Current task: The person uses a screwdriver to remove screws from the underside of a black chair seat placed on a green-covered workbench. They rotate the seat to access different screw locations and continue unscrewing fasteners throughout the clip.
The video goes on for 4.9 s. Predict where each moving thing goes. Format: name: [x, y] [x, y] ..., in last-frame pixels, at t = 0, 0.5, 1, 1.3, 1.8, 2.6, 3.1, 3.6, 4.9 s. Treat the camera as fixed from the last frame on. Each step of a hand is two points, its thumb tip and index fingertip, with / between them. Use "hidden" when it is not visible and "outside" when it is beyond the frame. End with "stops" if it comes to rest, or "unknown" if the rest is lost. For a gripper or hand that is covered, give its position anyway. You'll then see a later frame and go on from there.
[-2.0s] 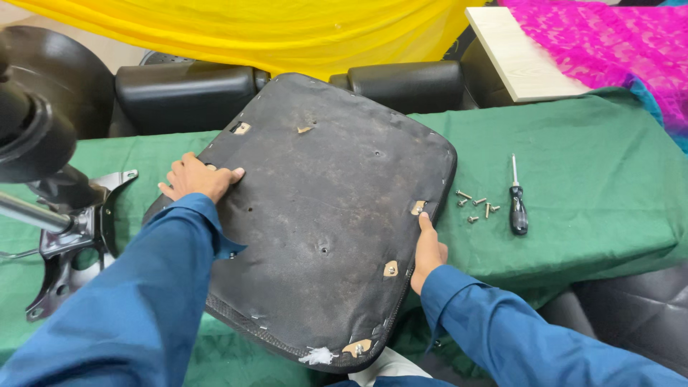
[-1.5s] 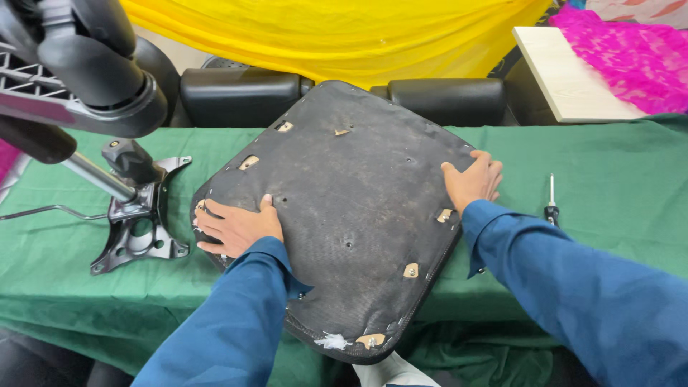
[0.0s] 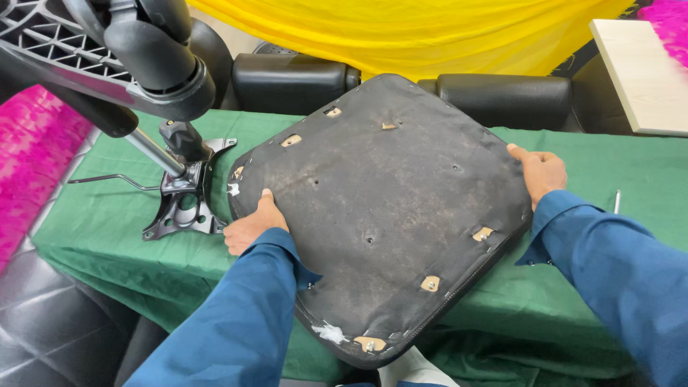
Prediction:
black chair seat: [378, 210] [368, 200] [382, 199] [384, 205] [390, 208] [390, 204] [378, 198] stops
black-handled screwdriver: [617, 204] [617, 204] [617, 204] [617, 204] [617, 204] [617, 204] [607, 210] [461, 238] [466, 228]
left hand: [267, 191]/[240, 231] [262, 144]/[238, 164] [298, 141]/[273, 141] [296, 151]/[275, 144] [301, 176]/[263, 187] [298, 177]/[259, 186] [295, 183]/[251, 179] [306, 188]/[259, 172] [305, 185]/[260, 168]
right hand: [511, 148]/[524, 160] [526, 179]/[538, 217] [537, 228]/[535, 262] [534, 229]/[542, 261] [526, 227]/[545, 244] [586, 242]/[639, 248] [609, 232]/[626, 251] [501, 226]/[514, 234] [490, 228]/[506, 233]

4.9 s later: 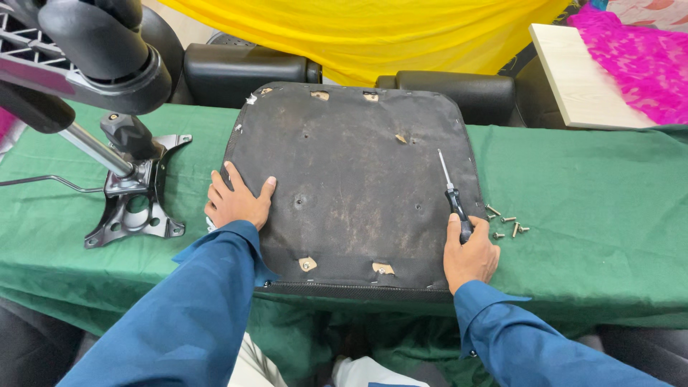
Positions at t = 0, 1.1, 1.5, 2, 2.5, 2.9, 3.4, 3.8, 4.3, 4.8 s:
black-handled screwdriver: [454, 199] [447, 197] [449, 204] [445, 201] [441, 218] [434, 227] [429, 252] [406, 258] [399, 255] [386, 251]
left hand: [273, 180]/[225, 163] [272, 182]/[224, 165] [273, 180]/[225, 163] [332, 214]/[310, 177] [372, 270]/[351, 203] [375, 270]/[351, 206] [367, 255]/[352, 205] [373, 267]/[351, 205] stops
right hand: [452, 218]/[466, 223] [448, 219]/[461, 223] [450, 221]/[463, 224] [458, 199]/[481, 198] [459, 183]/[487, 176] [440, 195]/[475, 173] [444, 215]/[475, 200] [415, 221]/[442, 208] [415, 222]/[429, 192] [393, 228]/[408, 205]

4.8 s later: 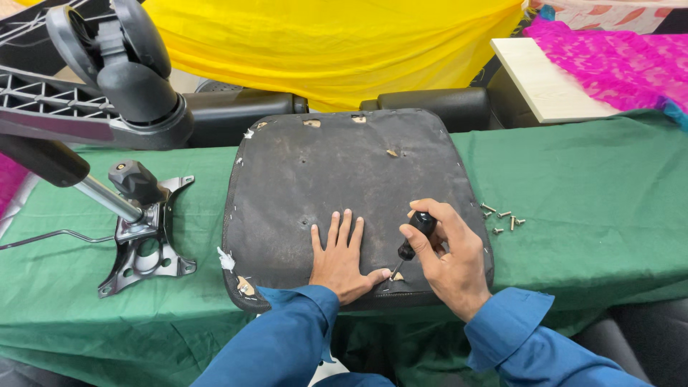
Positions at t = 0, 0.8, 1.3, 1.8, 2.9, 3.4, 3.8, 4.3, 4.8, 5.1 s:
right hand: [407, 231]/[418, 207] [412, 236]/[409, 214] [424, 222]/[420, 201] [406, 227]/[408, 204] [414, 221]/[413, 206] [433, 210]/[423, 195] [415, 216]/[418, 197] [415, 215]/[417, 198] [416, 217]/[415, 200] [420, 218]/[415, 197]

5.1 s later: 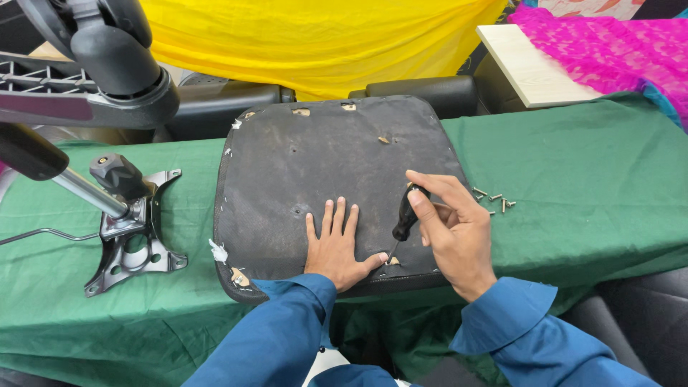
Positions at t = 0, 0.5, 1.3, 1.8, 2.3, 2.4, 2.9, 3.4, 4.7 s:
right hand: [416, 199]/[411, 178] [412, 193]/[412, 179] [420, 191]/[420, 172] [416, 191]/[417, 175] [427, 191]/[415, 174] [421, 188]/[414, 176] [426, 189]/[415, 174] [416, 192]/[415, 171] [421, 190]/[420, 172]

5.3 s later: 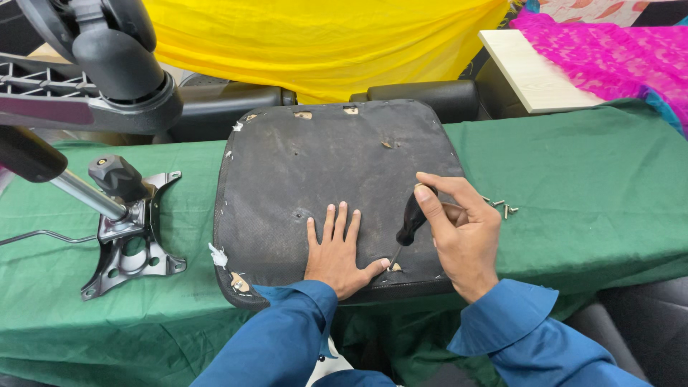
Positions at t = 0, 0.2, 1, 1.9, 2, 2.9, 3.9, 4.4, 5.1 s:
right hand: [421, 194]/[420, 181] [425, 196]/[422, 183] [420, 188]/[417, 176] [432, 191]/[426, 183] [432, 193]/[428, 186] [429, 195]/[425, 180] [422, 191]/[421, 181] [420, 195]/[428, 184] [436, 185]/[428, 176]

